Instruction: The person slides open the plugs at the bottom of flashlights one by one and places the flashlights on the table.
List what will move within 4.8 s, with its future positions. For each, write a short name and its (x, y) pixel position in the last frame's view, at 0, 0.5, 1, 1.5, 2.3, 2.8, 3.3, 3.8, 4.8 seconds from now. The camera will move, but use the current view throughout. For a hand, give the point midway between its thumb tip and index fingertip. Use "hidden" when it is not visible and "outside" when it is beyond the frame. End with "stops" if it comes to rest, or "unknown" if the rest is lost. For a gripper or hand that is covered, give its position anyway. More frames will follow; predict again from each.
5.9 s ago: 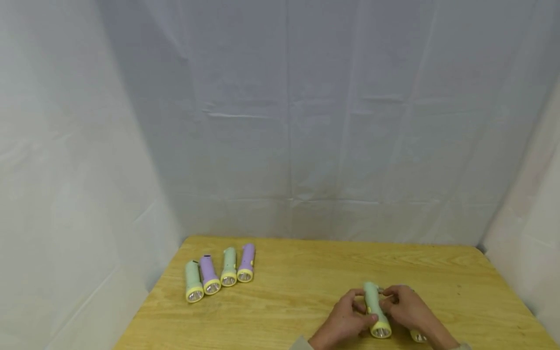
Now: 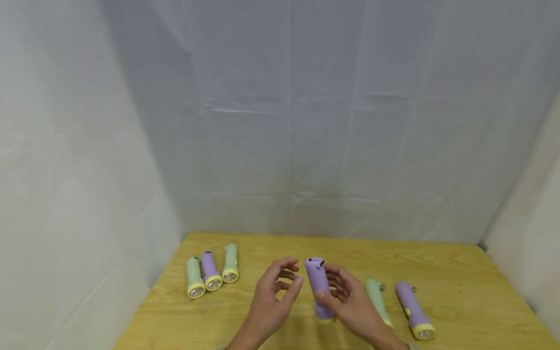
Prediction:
purple flashlight with yellow rim: (319, 289) (325, 295) (325, 297) (327, 295) (327, 298) stops
left hand: (293, 266) (304, 264) (308, 267) (309, 267) (308, 269) (307, 270) (309, 270) stops

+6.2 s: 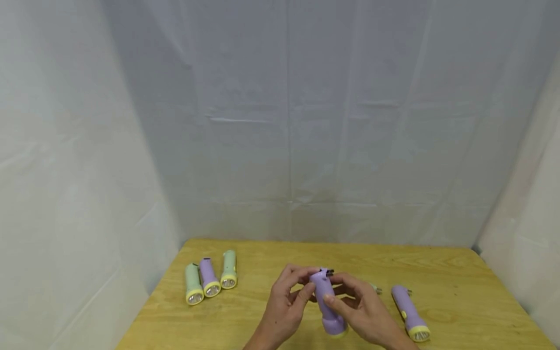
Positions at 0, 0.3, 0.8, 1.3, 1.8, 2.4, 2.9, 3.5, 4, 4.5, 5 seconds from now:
purple flashlight with yellow rim: (328, 302) (328, 304) (328, 303) (330, 295) (334, 292) (336, 292) (338, 296) (338, 302) (340, 308) stops
left hand: (310, 273) (310, 272) (310, 272) (310, 270) (314, 281) (321, 290) (324, 289) (324, 293) (328, 297) stops
right hand: (315, 283) (314, 284) (313, 283) (317, 275) (322, 270) (326, 271) (329, 277) (341, 282) (341, 288) stops

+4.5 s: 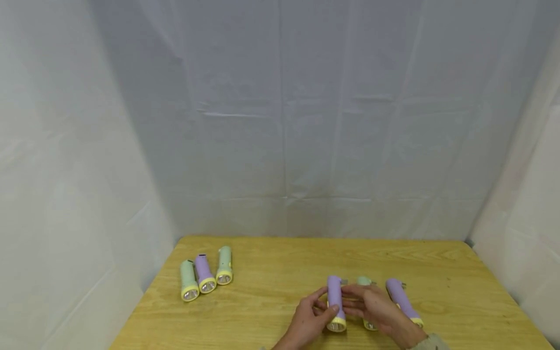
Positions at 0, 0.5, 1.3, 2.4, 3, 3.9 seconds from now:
right hand: (336, 285) (335, 286) (334, 284) (335, 284) (335, 283) (337, 273)

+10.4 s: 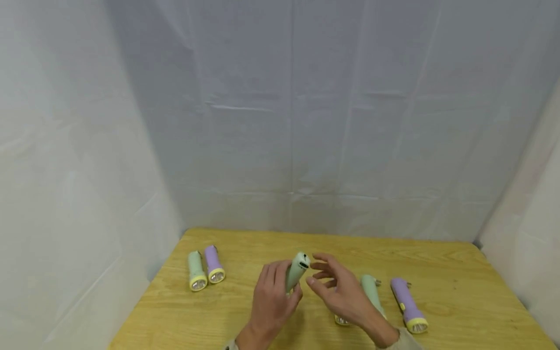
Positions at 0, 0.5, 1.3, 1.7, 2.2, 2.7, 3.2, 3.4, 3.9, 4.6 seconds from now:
green flashlight with yellow rim: (296, 273) (304, 281) (309, 288) (308, 290) (307, 292) (308, 292) (309, 295) (310, 297) (312, 302) (312, 306)
left hand: (286, 269) (294, 276) (305, 282) (304, 283) (305, 284) (305, 284) (307, 286) (307, 288) (305, 289) (303, 293)
right hand: (300, 263) (298, 268) (305, 269) (304, 271) (304, 273) (306, 273) (306, 275) (307, 277) stops

